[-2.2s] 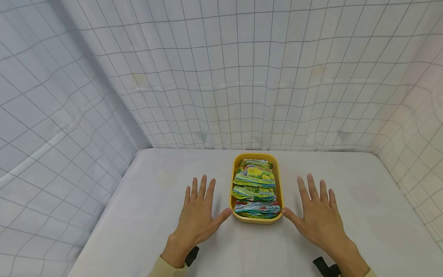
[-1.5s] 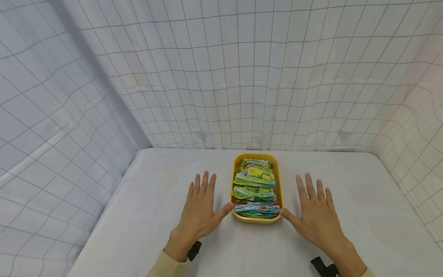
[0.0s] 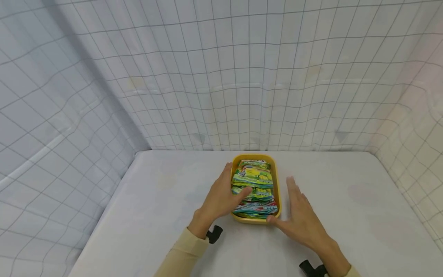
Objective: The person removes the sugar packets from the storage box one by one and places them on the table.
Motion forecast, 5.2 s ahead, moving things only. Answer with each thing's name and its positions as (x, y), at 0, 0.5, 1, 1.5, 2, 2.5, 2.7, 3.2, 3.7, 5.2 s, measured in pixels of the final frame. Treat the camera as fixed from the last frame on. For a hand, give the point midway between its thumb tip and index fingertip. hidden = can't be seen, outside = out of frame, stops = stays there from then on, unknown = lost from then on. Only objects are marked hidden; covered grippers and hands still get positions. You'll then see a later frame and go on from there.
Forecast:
left hand: (237, 174) (238, 171) (238, 168) (242, 168) (241, 169) (244, 177) (245, 175) (240, 169) (239, 166) (226, 167)
right hand: (271, 197) (268, 198) (264, 200) stops

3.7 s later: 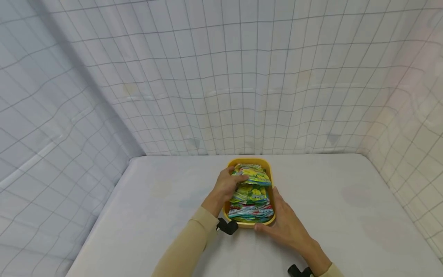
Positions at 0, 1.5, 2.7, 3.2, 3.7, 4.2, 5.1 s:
green and yellow Fox's candy packet: (251, 175) (242, 174) (209, 171) (201, 173) (205, 179) (207, 182) (208, 184)
left hand: (234, 170) (222, 171) (191, 171) (182, 174) (186, 178) (189, 182) (192, 186)

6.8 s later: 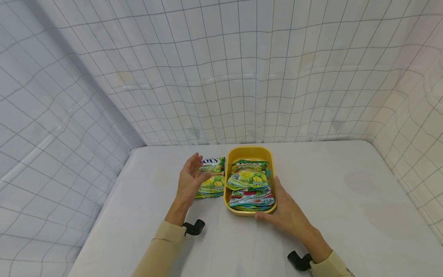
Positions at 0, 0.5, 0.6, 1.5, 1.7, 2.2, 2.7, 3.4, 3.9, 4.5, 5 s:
left hand: (198, 163) (210, 157) (214, 156) (236, 162) (236, 163) (237, 168) (241, 173) (241, 174) (238, 168) stops

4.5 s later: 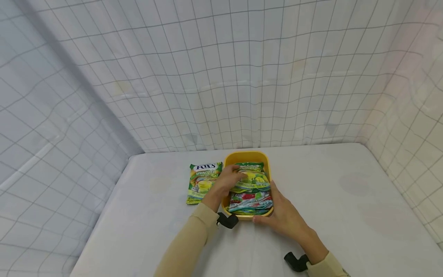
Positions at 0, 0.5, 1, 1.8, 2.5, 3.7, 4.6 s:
green and yellow Fox's candy packet: (250, 178) (249, 177) (249, 175) (246, 171) (232, 171) (201, 166) (179, 170)
left hand: (236, 170) (236, 172) (236, 172) (232, 171) (218, 171) (185, 167) (166, 169)

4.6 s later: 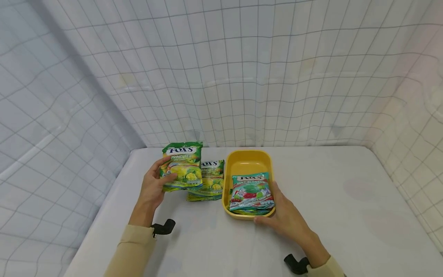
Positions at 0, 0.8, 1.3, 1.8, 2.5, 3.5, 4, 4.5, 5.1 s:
green and yellow Fox's candy packet: (181, 166) (169, 176) (169, 181) (173, 180) (178, 176) stops
left hand: (168, 165) (156, 174) (156, 177) (160, 176) (165, 171) (163, 172) (164, 166) (173, 165) (183, 162)

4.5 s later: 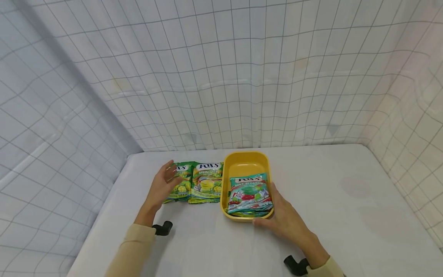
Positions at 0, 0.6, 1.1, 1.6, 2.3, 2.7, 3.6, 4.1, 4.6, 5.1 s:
teal Fox's candy packet: (250, 194) (250, 194) (250, 194) (250, 194) (250, 194) (250, 194) (250, 193) (249, 193) (250, 190) (250, 185)
left hand: (171, 169) (180, 165) (187, 163) (199, 166) (218, 173) (222, 178) (233, 182) (236, 185) (236, 182) (235, 175)

